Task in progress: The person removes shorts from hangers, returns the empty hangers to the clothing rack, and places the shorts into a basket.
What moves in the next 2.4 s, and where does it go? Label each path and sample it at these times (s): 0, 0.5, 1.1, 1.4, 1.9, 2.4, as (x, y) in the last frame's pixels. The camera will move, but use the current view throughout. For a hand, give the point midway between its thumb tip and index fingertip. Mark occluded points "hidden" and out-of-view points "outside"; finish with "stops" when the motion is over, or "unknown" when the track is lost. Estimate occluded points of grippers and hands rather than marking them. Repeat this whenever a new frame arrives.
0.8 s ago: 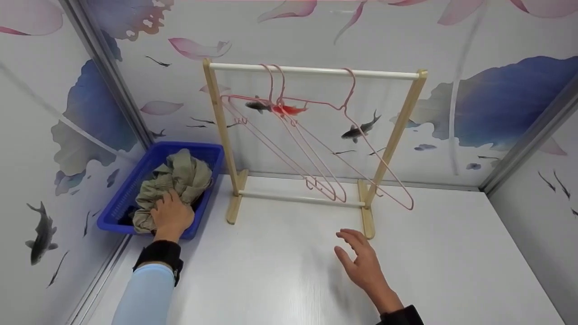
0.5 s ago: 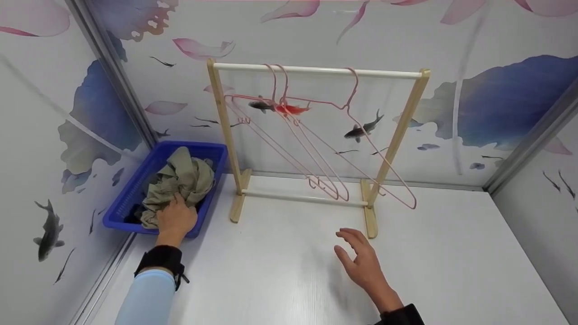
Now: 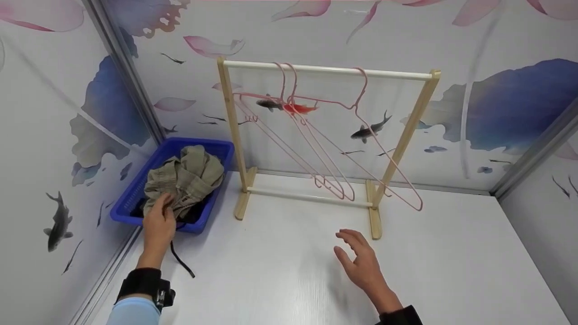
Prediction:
left hand: (177, 200) (169, 215) (177, 214) (185, 197) (195, 183) (201, 194)
right hand: (339, 240) (343, 242) (347, 243) stops

